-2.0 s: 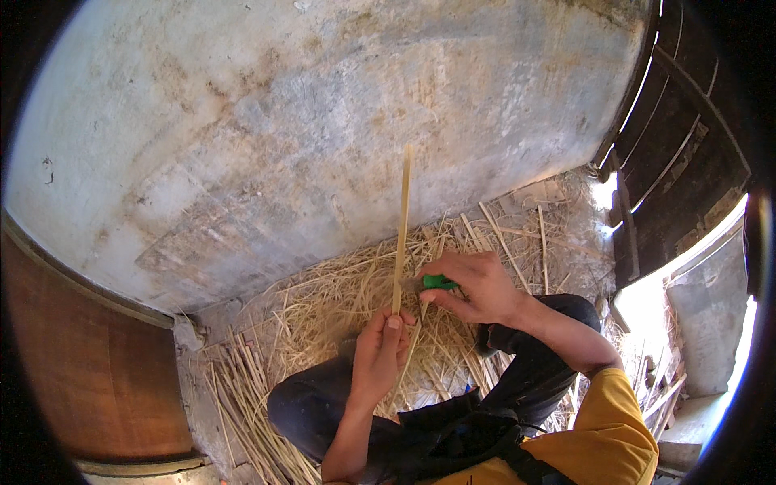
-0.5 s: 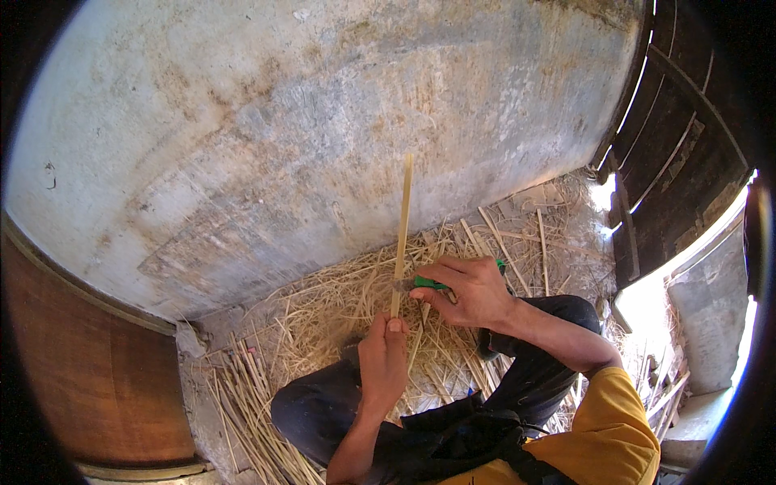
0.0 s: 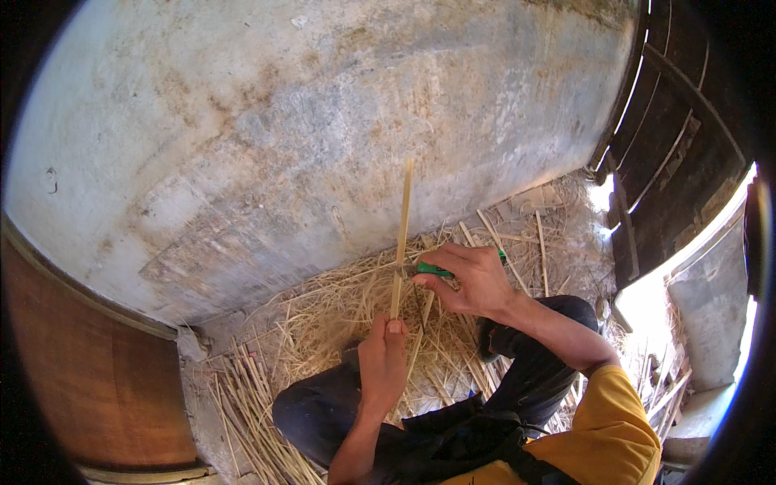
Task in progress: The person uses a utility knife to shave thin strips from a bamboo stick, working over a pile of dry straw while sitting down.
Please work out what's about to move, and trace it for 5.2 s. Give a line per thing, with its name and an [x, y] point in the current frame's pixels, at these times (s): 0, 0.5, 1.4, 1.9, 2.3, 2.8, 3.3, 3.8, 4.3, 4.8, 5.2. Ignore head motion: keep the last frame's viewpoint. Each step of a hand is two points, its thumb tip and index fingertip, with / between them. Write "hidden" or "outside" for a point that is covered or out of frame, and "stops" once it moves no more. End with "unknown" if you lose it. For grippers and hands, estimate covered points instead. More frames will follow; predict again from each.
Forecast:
thin bamboo stick: [401, 249] [419, 252] [440, 268] [438, 267] [439, 266] [432, 264] [402, 253] [393, 253] [393, 253] [395, 253] [410, 261]
green utility knife: [445, 269] [464, 217] [496, 209] [493, 213] [493, 213] [487, 217] [442, 288] [437, 298] [436, 296] [439, 294] [457, 249]
left hand: [396, 321]/[401, 335] [404, 325]/[408, 335] [420, 325]/[414, 324] [415, 325]/[422, 326] [414, 327]/[427, 331] [411, 325]/[422, 330] [401, 321]/[410, 316] [396, 322]/[397, 319] [394, 322]/[400, 323] [396, 321]/[403, 323] [407, 325]/[412, 326]
right hand: [423, 278]/[426, 260] [447, 221]/[451, 211] [464, 210]/[462, 204] [459, 220]/[456, 210] [459, 222]/[456, 208] [464, 219]/[455, 203] [418, 304]/[421, 283] [410, 317]/[420, 294] [409, 315]/[419, 294] [411, 310]/[421, 291] [432, 258]/[447, 243]

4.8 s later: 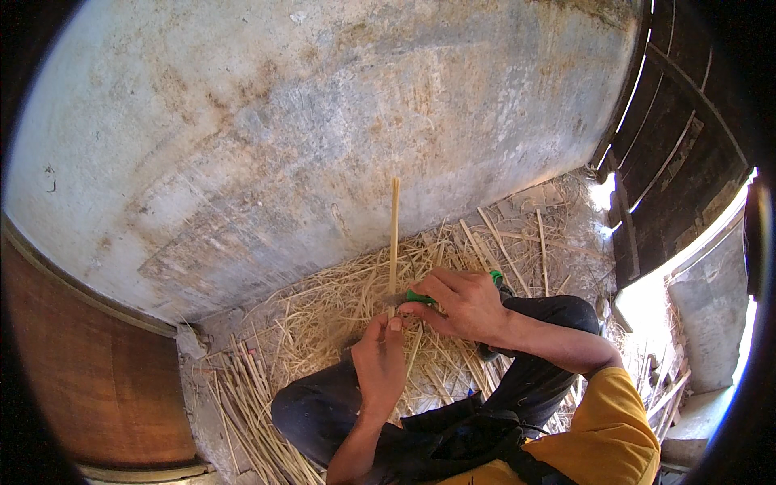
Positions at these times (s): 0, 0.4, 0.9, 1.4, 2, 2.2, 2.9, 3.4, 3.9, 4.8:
thin bamboo stick: [394, 252] [409, 260] [390, 252] [395, 256] [397, 256] [395, 256] [425, 273] [405, 265] [410, 270] [392, 251]
green utility knife: [438, 295] [457, 249] [435, 299] [442, 280] [444, 266] [442, 263] [469, 159] [458, 207] [455, 234] [432, 270]
left hand: [395, 322]/[402, 323] [406, 325]/[410, 326] [393, 322]/[397, 319] [397, 324]/[402, 326] [398, 324]/[404, 328] [396, 324]/[402, 328] [408, 341]/[409, 340] [396, 328]/[400, 326] [401, 325]/[407, 321] [383, 318]/[393, 310]
right hand: [410, 310]/[420, 292] [432, 258]/[446, 242] [408, 317]/[421, 298] [414, 293]/[428, 278] [418, 276]/[431, 261] [413, 273]/[430, 259] [454, 152]/[461, 154] [436, 199]/[422, 187] [440, 219]/[445, 220] [415, 281]/[421, 261]

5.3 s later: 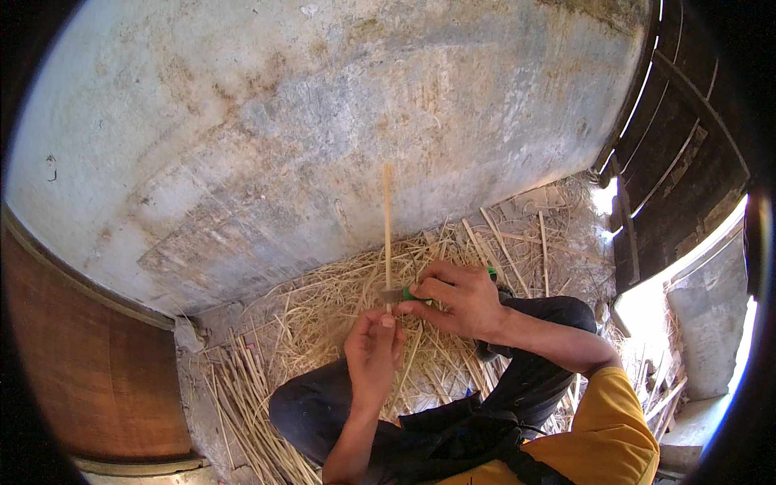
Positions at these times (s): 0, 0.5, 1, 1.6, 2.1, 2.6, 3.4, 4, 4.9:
thin bamboo stick: [388, 244] [382, 243] [382, 243] [385, 243] [407, 249] [461, 266] [422, 261] [393, 255] [390, 252]
green utility knife: [433, 289] [431, 297] [432, 295] [435, 287] [454, 243] [501, 170] [468, 230] [480, 218] [439, 288]
left hand: [388, 315]/[396, 316] [387, 317]/[390, 322] [388, 318]/[389, 324] [389, 316]/[395, 324] [407, 321]/[412, 323] [435, 336]/[437, 329] [410, 318]/[417, 317] [389, 312]/[397, 310] [391, 314]/[395, 314]
right hand: [410, 308]/[422, 295] [407, 318]/[420, 307] [407, 317]/[422, 306] [408, 309]/[420, 297] [429, 247]/[446, 242] [485, 163]/[490, 165] [451, 222]/[449, 214] [460, 219]/[464, 200] [413, 312]/[413, 297]

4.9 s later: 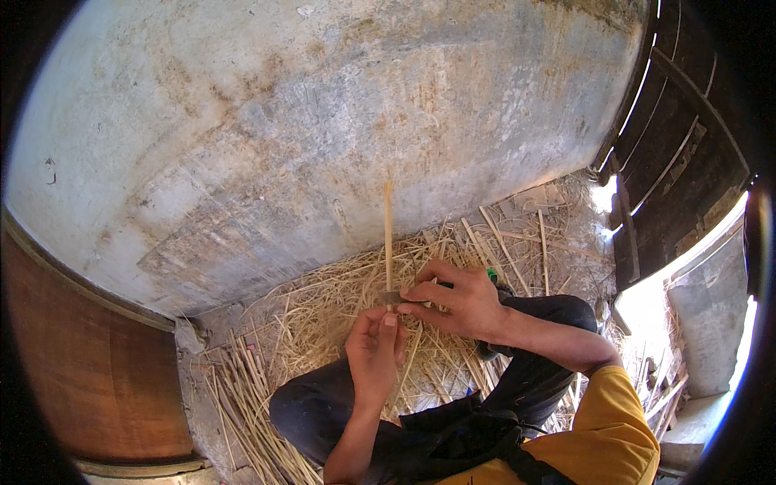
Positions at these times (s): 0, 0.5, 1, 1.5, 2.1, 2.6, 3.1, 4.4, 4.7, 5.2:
thin bamboo stick: [388, 252] [387, 255] [397, 255] [388, 251] [387, 253] [395, 255] [415, 261] [384, 252] stops
green utility knife: [436, 287] [435, 291] [449, 267] [440, 285] [437, 286] [447, 262] [479, 197] [431, 296] [429, 297] [434, 280]
left hand: [390, 314]/[394, 314] [390, 316]/[394, 320] [399, 320]/[397, 318] [395, 320]/[389, 314] [394, 319]/[389, 315] [399, 321]/[393, 318] [407, 322]/[411, 320] [392, 314]/[394, 317] [390, 316]/[391, 320] [392, 315]/[390, 322]
right hand: [411, 311]/[411, 296] [406, 316]/[411, 303] [418, 277]/[427, 269] [412, 307]/[413, 296] [412, 306]/[407, 297] [418, 277]/[419, 270] [470, 178]/[463, 180] [409, 315]/[416, 305] [409, 317]/[413, 307] [414, 294]/[416, 288]

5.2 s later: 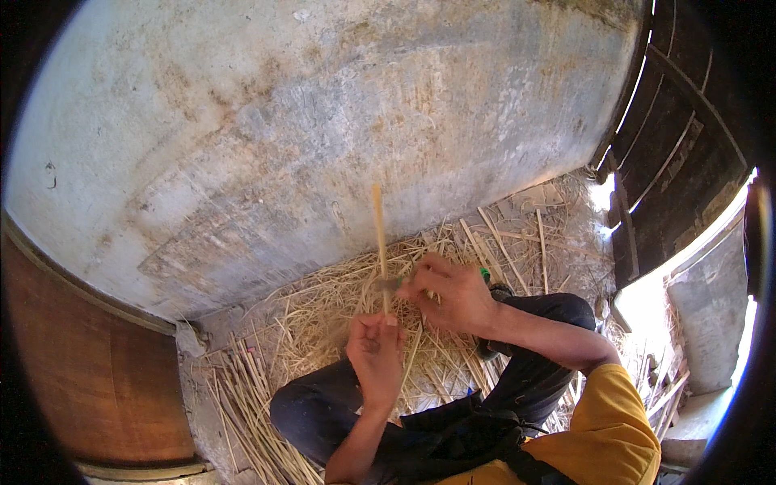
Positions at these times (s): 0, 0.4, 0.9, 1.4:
thin bamboo stick: [382, 255] [384, 257] [436, 267] [424, 263]
green utility knife: [430, 280] [432, 269] [481, 168] [471, 216]
left hand: [390, 315]/[388, 322] [393, 317]/[390, 323] [419, 328]/[416, 333] [409, 319]/[408, 318]
right hand: [411, 294]/[413, 288] [411, 273]/[418, 268] [464, 160]/[469, 162] [444, 215]/[435, 201]

